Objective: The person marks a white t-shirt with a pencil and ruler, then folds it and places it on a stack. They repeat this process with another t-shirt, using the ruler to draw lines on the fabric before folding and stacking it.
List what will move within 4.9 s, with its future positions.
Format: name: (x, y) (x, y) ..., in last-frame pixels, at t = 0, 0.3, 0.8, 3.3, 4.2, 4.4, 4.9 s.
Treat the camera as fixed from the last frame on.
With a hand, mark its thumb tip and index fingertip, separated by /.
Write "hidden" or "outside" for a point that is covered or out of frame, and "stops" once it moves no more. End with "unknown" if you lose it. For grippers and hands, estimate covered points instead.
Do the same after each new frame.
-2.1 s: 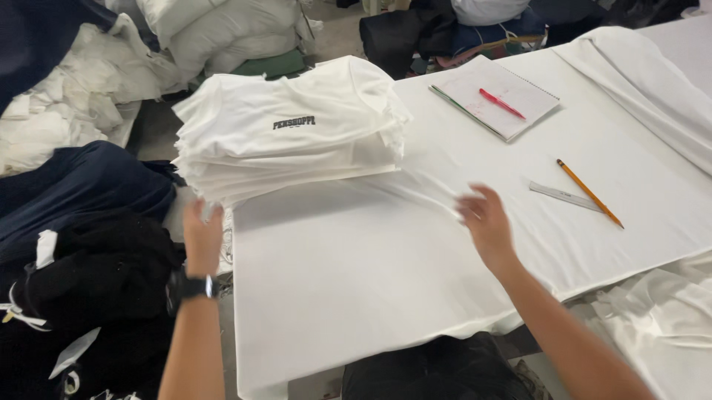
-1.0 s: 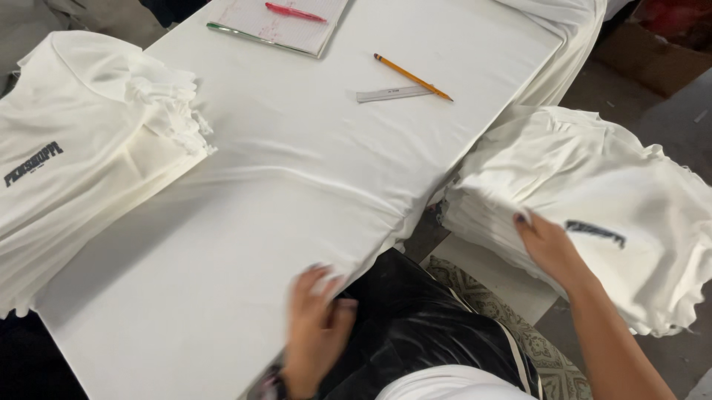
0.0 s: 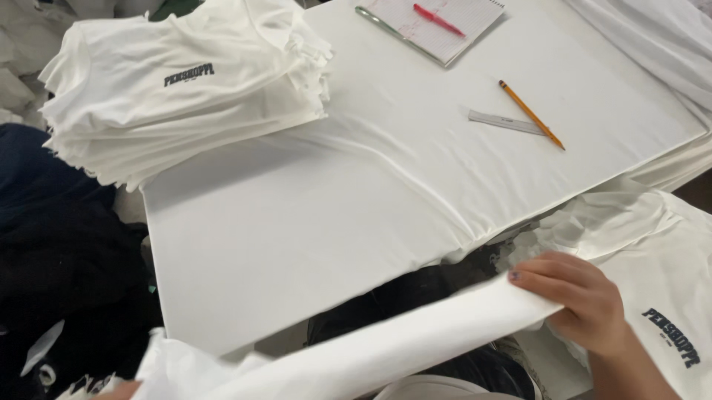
white Penshoppe t-shirt: (367, 356) (317, 288) (345, 280) (324, 272) (300, 276) (312, 283) (308, 278)
left hand: (234, 388)/(210, 367) (69, 335)/(79, 304) (221, 357)/(224, 331) (183, 296)/(159, 289) (411, 236)/(409, 236) (437, 225)/(433, 225) (436, 227)/(424, 226)
right hand: (536, 296)/(516, 285) (537, 264)/(522, 230) (457, 320)/(438, 294) (434, 178)/(441, 131) (434, 302)/(444, 313) (461, 313)/(449, 315) (450, 295)/(450, 297)

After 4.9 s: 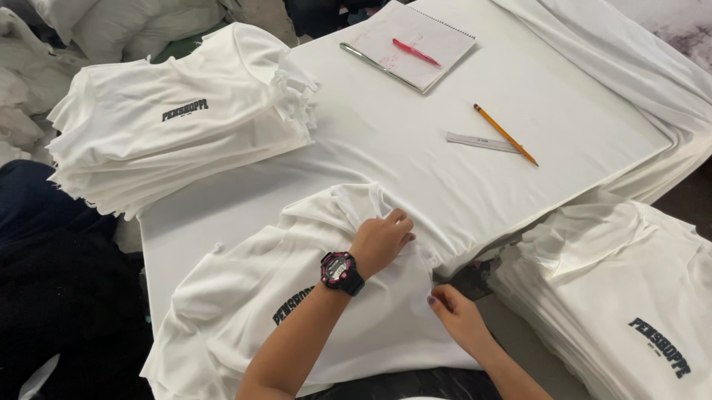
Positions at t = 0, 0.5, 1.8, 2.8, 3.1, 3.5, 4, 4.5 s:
white Penshoppe t-shirt: (295, 294) (276, 301) (280, 290) (281, 292) (311, 303) (316, 301) (377, 261) (361, 269)
left hand: (413, 239)/(401, 238) (392, 241)/(375, 238) (379, 280)/(376, 272) (392, 280)/(379, 277) (272, 266)/(243, 245) (202, 289)/(190, 308) (228, 317)/(224, 324) (301, 366)/(303, 368)
right hand: (432, 305)/(432, 307) (404, 283)/(408, 273) (396, 280)/(394, 269) (402, 277)/(395, 281) (435, 263)/(433, 263) (454, 269)/(457, 263) (504, 248)/(508, 247) (497, 240)/(502, 239)

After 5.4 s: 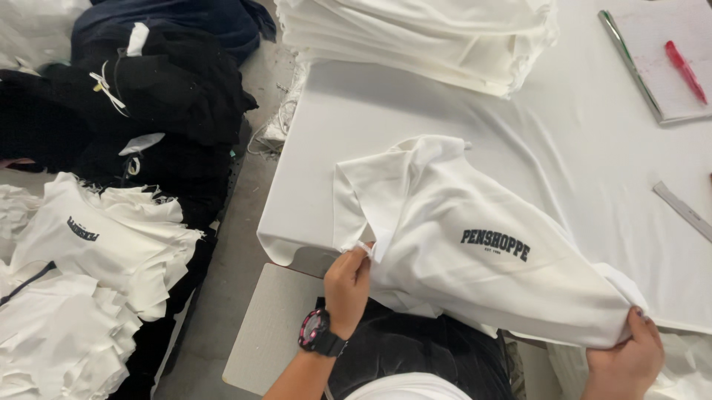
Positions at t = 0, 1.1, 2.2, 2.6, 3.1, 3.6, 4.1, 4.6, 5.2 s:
white Penshoppe t-shirt: (484, 239) (477, 254) (485, 251) (490, 259) (437, 281) (439, 299) (456, 287) (458, 289) (461, 290)
left hand: (368, 263)/(374, 253) (350, 271)/(357, 264) (362, 257)/(361, 247) (340, 243)/(340, 233) (174, 239)/(175, 233) (166, 250)/(172, 266) (227, 232)/(229, 238) (245, 228)/(245, 238) (254, 226)/(226, 233)
right hand: (624, 321)/(639, 312) (611, 329)/(626, 323) (640, 324)/(639, 341) (662, 343)/(686, 329) outside outside outside/(706, 374) outside/(707, 354) (711, 354)/(701, 352)

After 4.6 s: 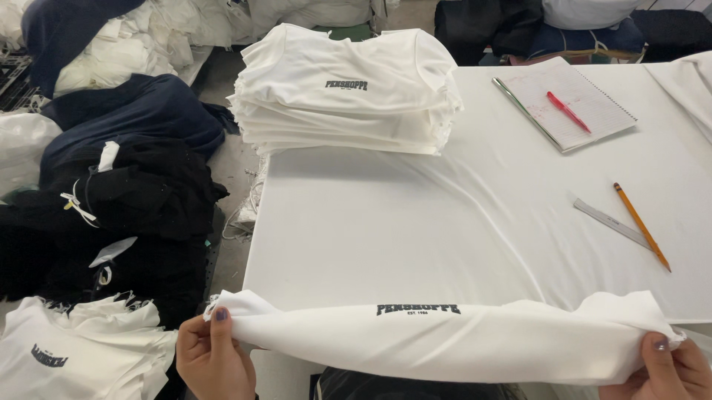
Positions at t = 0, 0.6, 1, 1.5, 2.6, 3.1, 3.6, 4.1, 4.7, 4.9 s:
white Penshoppe t-shirt: (421, 333) (424, 334) (410, 324) (414, 335) (540, 347) (617, 391) (524, 362) (416, 133) (394, 269) (399, 270)
left hand: (219, 317)/(220, 328) (227, 313)/(200, 326) (419, 360)/(417, 357) (415, 370)/(398, 361) (283, 295)/(279, 278) (440, 252)/(442, 282) (261, 274)/(256, 268) (232, 169)/(224, 187) (247, 316)/(241, 321) (289, 283)/(273, 267)
right hand: (653, 335)/(639, 345) (645, 345)/(639, 345) (445, 379)/(460, 386) (426, 385)/(437, 391) unknown

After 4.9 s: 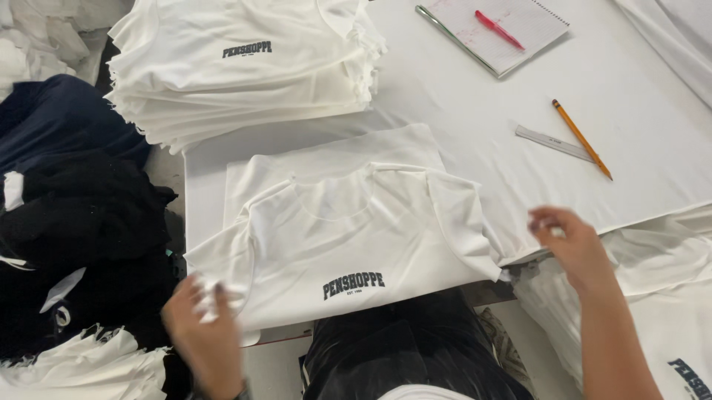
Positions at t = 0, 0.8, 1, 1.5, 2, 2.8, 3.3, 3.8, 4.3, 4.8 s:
white Penshoppe t-shirt: (347, 244) (333, 241) stops
left hand: (229, 291)/(207, 279) (442, 218)/(439, 184) (442, 219)/(435, 184) (439, 217)/(430, 186) (440, 218)/(431, 188) (439, 218)/(430, 188) (436, 218)/(431, 190) (434, 218)/(432, 191) (433, 218)/(432, 188) (430, 218)/(438, 193)
right hand: (530, 234)/(526, 222) (481, 196)/(489, 190) (483, 197)/(492, 191) (517, 180)/(518, 164) (492, 199)/(494, 195) (491, 212)/(491, 204) (429, 168)/(431, 164) (428, 173)/(433, 175) (426, 174)/(433, 180) (428, 171)/(437, 168)

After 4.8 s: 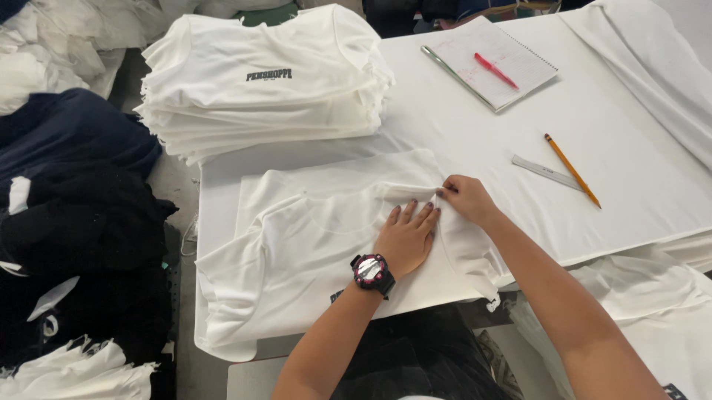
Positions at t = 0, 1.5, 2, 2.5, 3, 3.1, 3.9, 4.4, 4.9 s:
orange pencil: (573, 171) (573, 171) (573, 171) (575, 160) (557, 184) (558, 182) (475, 201) stops
small metal ruler: (546, 173) (546, 173) (546, 173) (548, 168) (548, 184) (545, 188) (465, 210) stops
left hand: (433, 238)/(440, 214) (389, 212)/(379, 216) (421, 216)/(425, 196) (454, 232)/(455, 208) (513, 262)/(499, 227) (517, 262)/(502, 229) (465, 239)/(456, 213) stops
right hand: (431, 193)/(439, 192) (441, 186)/(446, 190) (468, 213)/(472, 198) (559, 173)/(575, 158) (552, 195)/(558, 188) (552, 198)/(554, 191) (474, 222)/(476, 216) stops

